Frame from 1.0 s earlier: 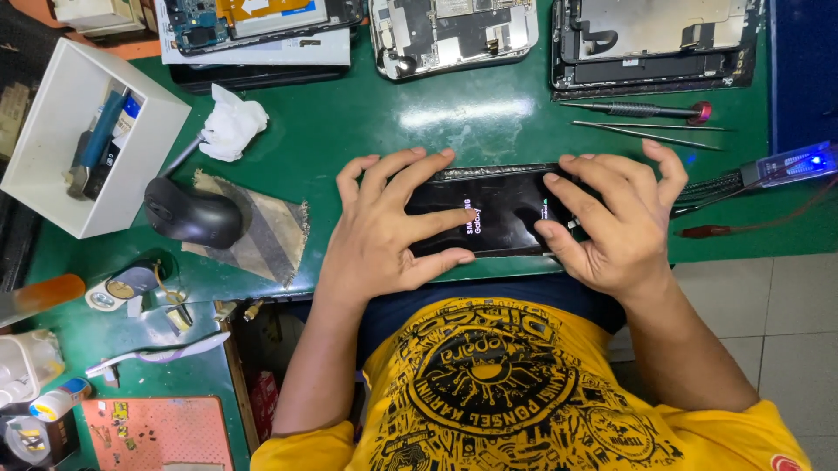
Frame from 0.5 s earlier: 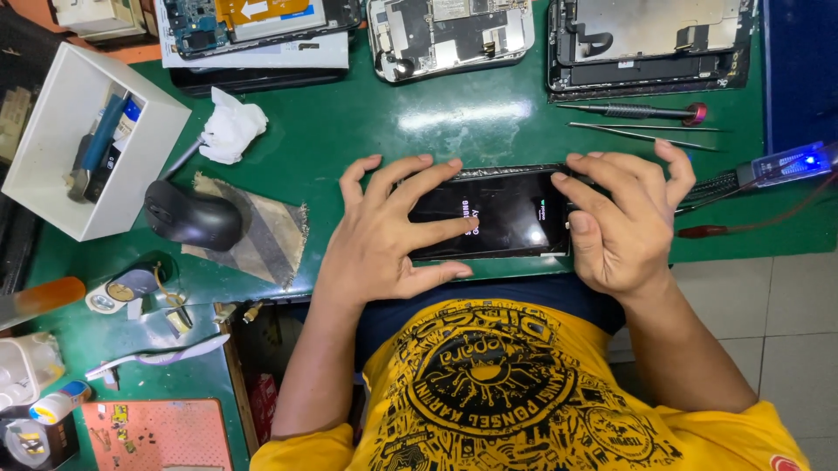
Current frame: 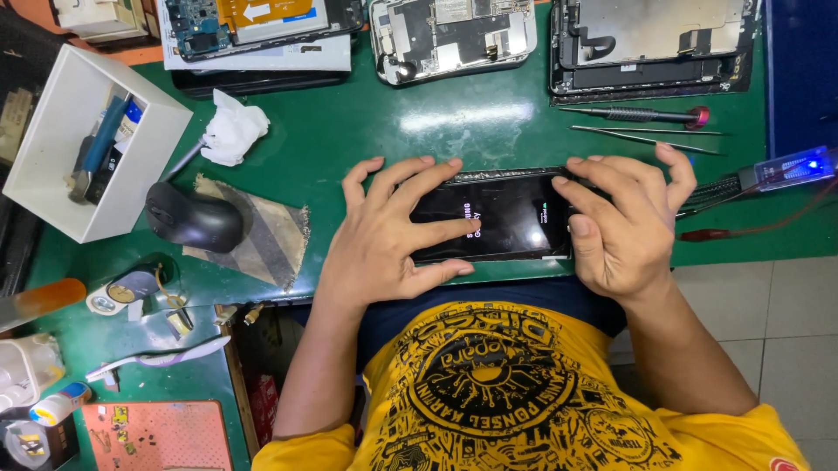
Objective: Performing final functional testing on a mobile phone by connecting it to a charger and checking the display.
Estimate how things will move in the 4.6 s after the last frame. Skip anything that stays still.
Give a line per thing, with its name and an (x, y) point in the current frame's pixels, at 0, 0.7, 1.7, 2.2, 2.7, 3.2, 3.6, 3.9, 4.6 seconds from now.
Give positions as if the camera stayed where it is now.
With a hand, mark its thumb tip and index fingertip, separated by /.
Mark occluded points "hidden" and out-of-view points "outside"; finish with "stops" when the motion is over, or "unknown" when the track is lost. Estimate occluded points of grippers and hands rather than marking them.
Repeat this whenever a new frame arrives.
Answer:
left hand: (476, 265)/(477, 229) (471, 262)/(478, 210) (472, 264)/(456, 169) (471, 265)/(454, 166) (472, 262)/(453, 165) (473, 259)/(448, 166) stops
right hand: (578, 216)/(555, 186) (571, 220)/(551, 189) (503, 263)/(533, 181) (497, 259)/(535, 174) (496, 258)/(540, 174) (495, 259)/(545, 170) (567, 238)/(560, 182) (580, 226)/(557, 181) (581, 220)/(557, 187)

